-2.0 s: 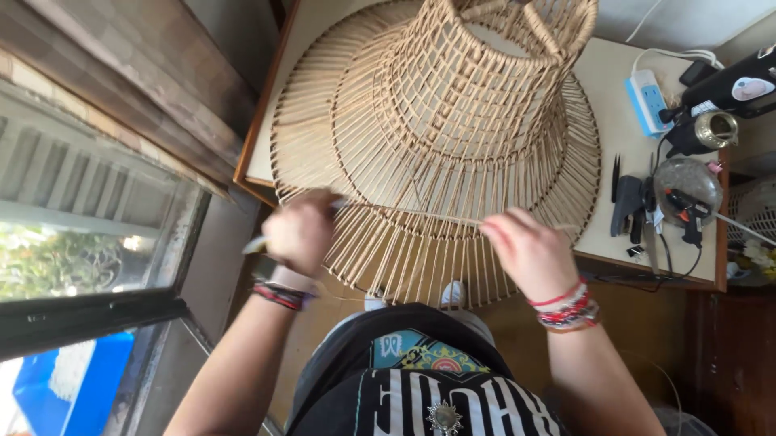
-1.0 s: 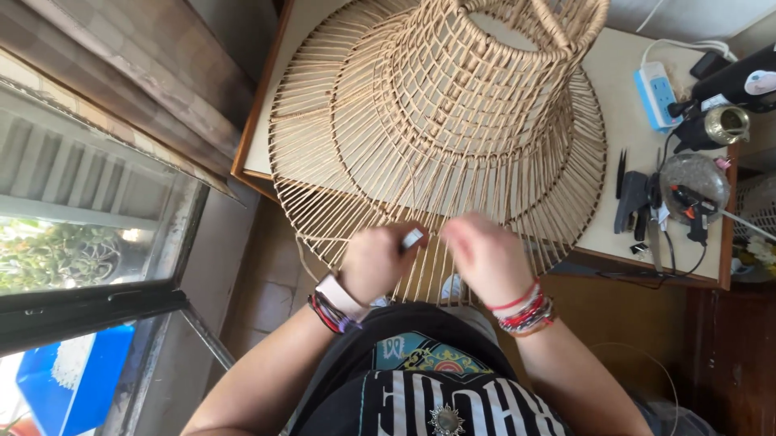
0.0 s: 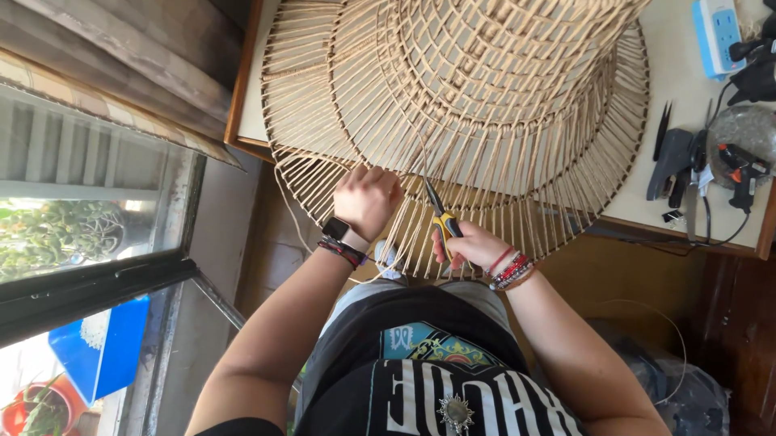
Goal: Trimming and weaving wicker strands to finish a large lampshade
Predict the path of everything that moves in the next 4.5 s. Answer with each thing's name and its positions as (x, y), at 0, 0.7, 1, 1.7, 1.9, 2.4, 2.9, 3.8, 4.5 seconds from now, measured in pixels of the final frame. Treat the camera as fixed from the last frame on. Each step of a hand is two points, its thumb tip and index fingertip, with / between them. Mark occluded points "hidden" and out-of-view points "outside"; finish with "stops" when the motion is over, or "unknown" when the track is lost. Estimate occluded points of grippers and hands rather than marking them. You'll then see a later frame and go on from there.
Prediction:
yellow and black needle-nose pliers: (444, 219) (435, 215) (481, 233) (456, 219) (515, 245) (474, 229) (476, 224) (502, 221) (530, 224)
long thin wicker strand: (293, 228) (286, 226) (283, 233) (264, 218) (271, 229) (281, 224) (292, 222) (314, 247) (321, 247)
left hand: (396, 184)/(390, 188) (392, 183)/(393, 182) (403, 180)/(398, 167) (425, 190)/(418, 192) (446, 198)/(446, 191) (439, 201)/(430, 209) (442, 201)/(434, 207) (461, 205)/(453, 214) (478, 206)/(475, 206)
right hand: (449, 250)/(437, 251) (443, 243)/(427, 240) (481, 257)/(487, 256) (462, 245)/(454, 247) (515, 269)/(516, 276) (486, 256)/(466, 247) (488, 248)/(472, 247) (521, 244)/(498, 239) (551, 246)/(528, 242)

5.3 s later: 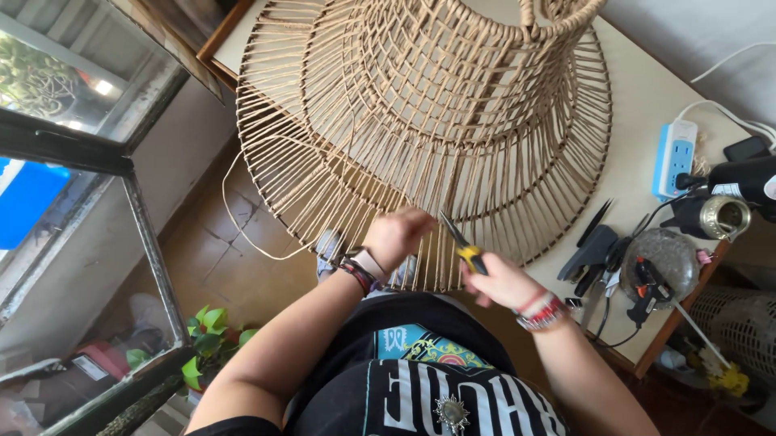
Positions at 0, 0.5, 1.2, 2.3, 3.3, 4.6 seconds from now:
yellow and black needle-nose pliers: (468, 253) (445, 228) (467, 234) (484, 221) (536, 244) (343, 191)
long thin wicker strand: (224, 184) (227, 185) (232, 186) (239, 182) (251, 181) (212, 145)
left hand: (434, 226)/(434, 225) (411, 206)/(407, 210) (431, 207)/(422, 215) (460, 198)/(447, 208) (499, 213)/(501, 226) (375, 214)/(373, 194)
right hand: (469, 279)/(466, 277) (454, 253)/(447, 247) (480, 259)/(466, 250) (489, 246)/(479, 240) (528, 268)/(545, 238) (461, 174)/(465, 177)

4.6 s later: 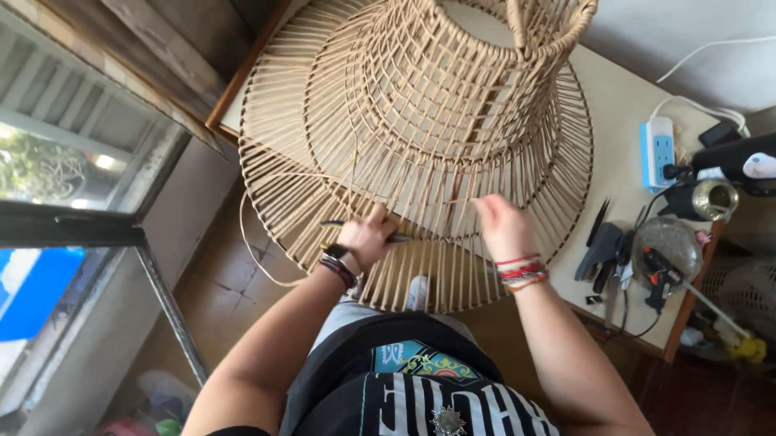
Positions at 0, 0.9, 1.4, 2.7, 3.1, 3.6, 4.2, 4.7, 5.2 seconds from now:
yellow and black needle-nose pliers: (364, 233) (330, 227) (329, 227) (327, 227) (325, 234) (294, 123) (309, 111) (306, 145) (316, 146)
long thin wicker strand: (242, 212) (227, 193) (437, 204) (440, 209) (436, 210) (381, 188) stops
left hand: (398, 250)/(393, 231) (360, 220)/(356, 224) (366, 229)/(355, 222) (361, 224)/(352, 224) (359, 242)/(358, 212) (332, 135)/(337, 129) (341, 137)/(341, 133) (349, 164)/(345, 158) (355, 164)/(339, 161)
right hand: (476, 203)/(479, 205) (426, 214)/(432, 217) (494, 213)/(495, 217) (486, 230)/(494, 230) (457, 218)/(464, 216) (401, 205)/(399, 196) (394, 201)/(396, 202) stops

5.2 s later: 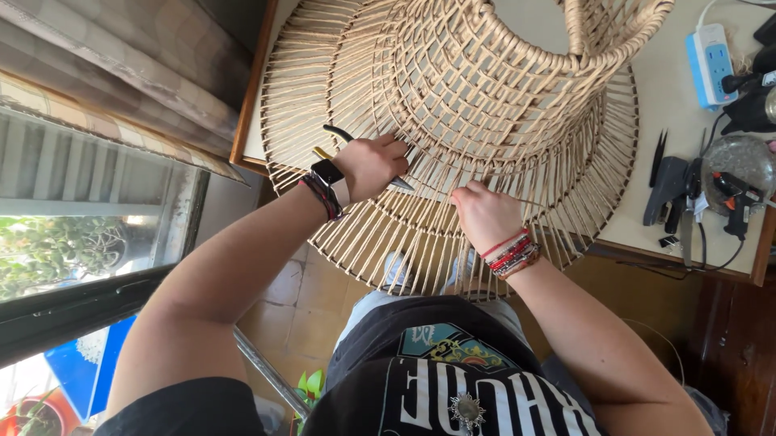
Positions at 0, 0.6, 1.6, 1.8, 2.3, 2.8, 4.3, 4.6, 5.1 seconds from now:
yellow and black needle-nose pliers: (364, 165) (405, 193) (386, 231) (383, 220) (393, 212) (400, 207) (464, 226) (396, 230) (400, 215)
long thin wicker strand: (441, 191) (490, 197) (470, 195) (472, 192) (473, 190) (487, 185) (507, 181) (531, 176) (528, 177)
left hand: (409, 173)/(391, 173) (448, 190)/(436, 194) (386, 208)/(388, 174) (380, 194)/(380, 158) (390, 190)/(390, 150) (400, 186)/(398, 145) (454, 213)/(437, 173) (406, 226)/(384, 190) (404, 207)/(384, 180)
right hand: (454, 200)/(456, 201) (515, 203)/(523, 204) (502, 200)/(525, 207) (507, 198)/(541, 213) (510, 191)/(548, 208) (523, 186)/(559, 200) (521, 175)/(540, 194) (540, 172)/(562, 163) (551, 163)/(561, 167)

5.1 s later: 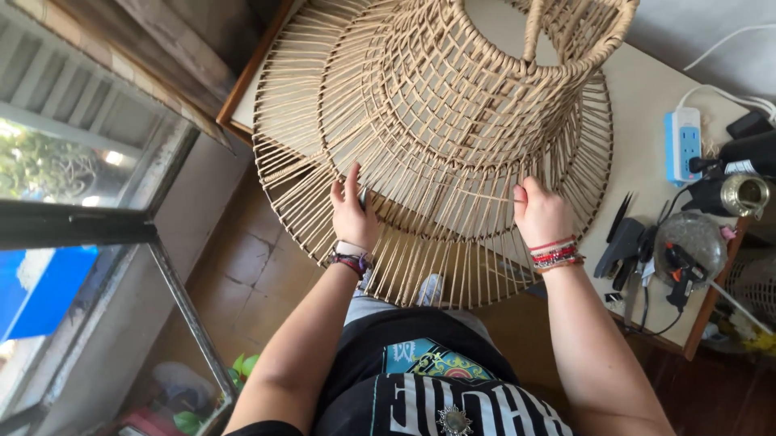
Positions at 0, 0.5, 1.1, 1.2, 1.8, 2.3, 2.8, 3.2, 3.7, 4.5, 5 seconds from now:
yellow and black needle-nose pliers: (363, 201) (326, 113) (390, 221) (338, 173) (330, 205) (367, 241) (321, 215) (368, 217) (392, 224) (429, 263) (402, 237)
long thin wicker strand: (491, 197) (434, 174) (439, 225) (434, 205) (379, 210) (243, 206) (202, 253) (356, 156) (231, 152) (266, 181) (213, 115)
left hand: (369, 195)/(356, 163) (335, 114)/(336, 80) (413, 224)/(434, 218) (360, 179)/(357, 176) (324, 198)/(329, 206) (390, 241)/(406, 232) (357, 187)/(367, 189) (354, 146)/(366, 166) (364, 174)/(359, 170) (398, 217)/(406, 206) (382, 189)/(379, 184)
right hand: (515, 189)/(522, 194) (450, 184)/(457, 192) (449, 235)/(455, 233) (493, 250)/(499, 252) (418, 231)/(423, 227) (411, 238)/(413, 232) (411, 238)/(411, 237) (362, 250)/(369, 219) (388, 258)/(376, 249) (427, 295)/(436, 274) (404, 267)/(396, 255)

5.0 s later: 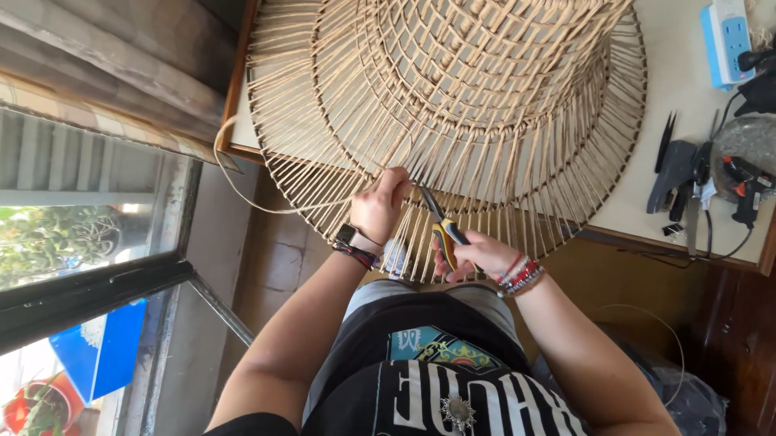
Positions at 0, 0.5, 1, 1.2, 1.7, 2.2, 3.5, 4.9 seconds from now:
yellow and black needle-nose pliers: (444, 226) (444, 217) (478, 239) (465, 228) (528, 242) (494, 227) (519, 221) (536, 211)
long thin wicker strand: (221, 157) (217, 190) (296, 227) (261, 205) (284, 217) (301, 226) (315, 245) (330, 260)
left hand: (412, 184)/(407, 180) (417, 186)/(412, 185) (433, 207)/(431, 205) (426, 200)/(422, 202) (442, 209)/(444, 202) (450, 197)/(444, 202) (475, 198)/(465, 211) (491, 203)/(487, 211)
right hand: (455, 259)/(442, 246) (454, 246)/(439, 244) (491, 269)/(475, 260) (478, 257)/(463, 251) (536, 270)/(539, 270) (514, 255)/(492, 246) (546, 244)/(523, 243) (567, 233)/(540, 235)

